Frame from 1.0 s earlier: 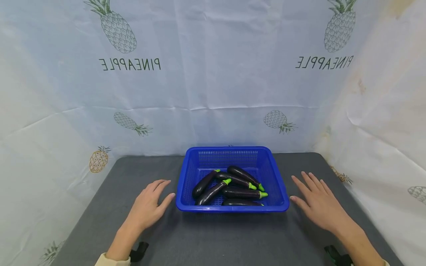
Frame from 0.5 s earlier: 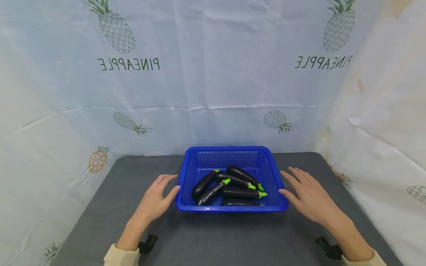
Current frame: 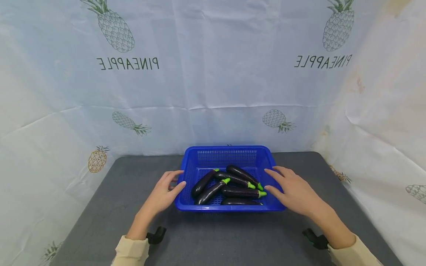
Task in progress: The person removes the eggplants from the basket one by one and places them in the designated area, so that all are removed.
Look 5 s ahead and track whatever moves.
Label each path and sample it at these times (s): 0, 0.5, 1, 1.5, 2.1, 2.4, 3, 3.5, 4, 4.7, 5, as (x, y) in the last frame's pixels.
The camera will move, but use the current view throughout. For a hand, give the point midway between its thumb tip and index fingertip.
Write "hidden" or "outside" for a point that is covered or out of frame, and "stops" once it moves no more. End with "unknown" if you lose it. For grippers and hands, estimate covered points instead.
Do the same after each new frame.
dark purple eggplant: (242, 192) (242, 192) (242, 192) (242, 192) (239, 191) (239, 191) (239, 189) (241, 183) (247, 179) (260, 172) (269, 168)
right hand: (268, 181) (252, 182) (241, 184) (236, 190) (233, 192) (232, 192) (232, 191) (237, 185) (243, 181) (257, 174) (266, 170)

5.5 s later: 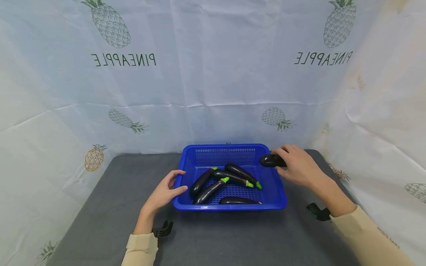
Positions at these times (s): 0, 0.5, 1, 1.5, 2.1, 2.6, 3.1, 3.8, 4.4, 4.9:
dark purple eggplant: (279, 161) (287, 159) (292, 160) (292, 166) (295, 171) stops
right hand: (277, 163) (284, 161) (290, 161) (288, 167) (288, 171) (289, 173) (288, 175) (288, 174) (288, 174) (286, 168)

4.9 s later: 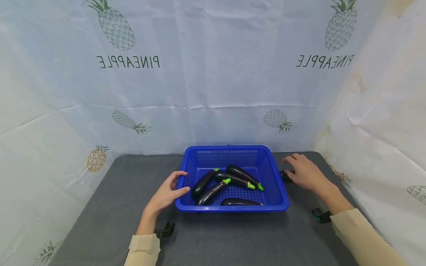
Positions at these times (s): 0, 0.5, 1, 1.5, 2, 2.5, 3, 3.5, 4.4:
right hand: (287, 170) (279, 166) (266, 170) (254, 178) (244, 187) (236, 194) (233, 199) (231, 196) (231, 193)

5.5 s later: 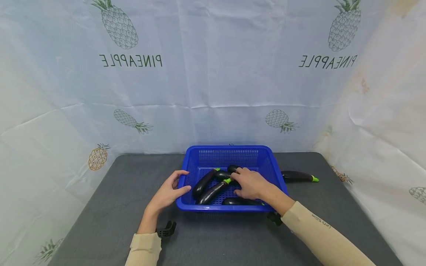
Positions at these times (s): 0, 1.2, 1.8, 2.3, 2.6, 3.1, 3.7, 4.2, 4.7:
dark purple eggplant: (232, 178) (234, 180) (235, 180) (236, 184) (236, 185) (238, 183) (240, 180) (248, 176) (265, 171)
right hand: (232, 189) (236, 187) (239, 186) (243, 187) (244, 188) (247, 184) (253, 180) (263, 178) (282, 174)

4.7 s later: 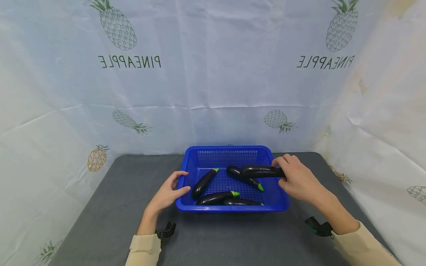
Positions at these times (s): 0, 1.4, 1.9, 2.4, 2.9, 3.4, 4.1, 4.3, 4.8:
dark purple eggplant: (264, 171) (305, 179) (304, 187) stops
right hand: (280, 174) (319, 183) (316, 191) (315, 191) (305, 192) (305, 189) (293, 175) (286, 174) (268, 177)

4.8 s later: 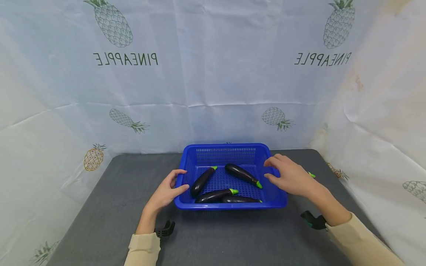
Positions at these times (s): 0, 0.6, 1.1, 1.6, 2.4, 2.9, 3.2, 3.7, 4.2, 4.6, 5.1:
dark purple eggplant: (240, 199) (240, 199) (240, 199) (240, 199) (237, 197) (238, 195) (238, 189) (240, 184) (248, 181) (256, 177) (270, 177)
right hand: (267, 174) (249, 183) (239, 191) (231, 196) (232, 198) (232, 195) (232, 190) (235, 186) (244, 181) (254, 179) (269, 178)

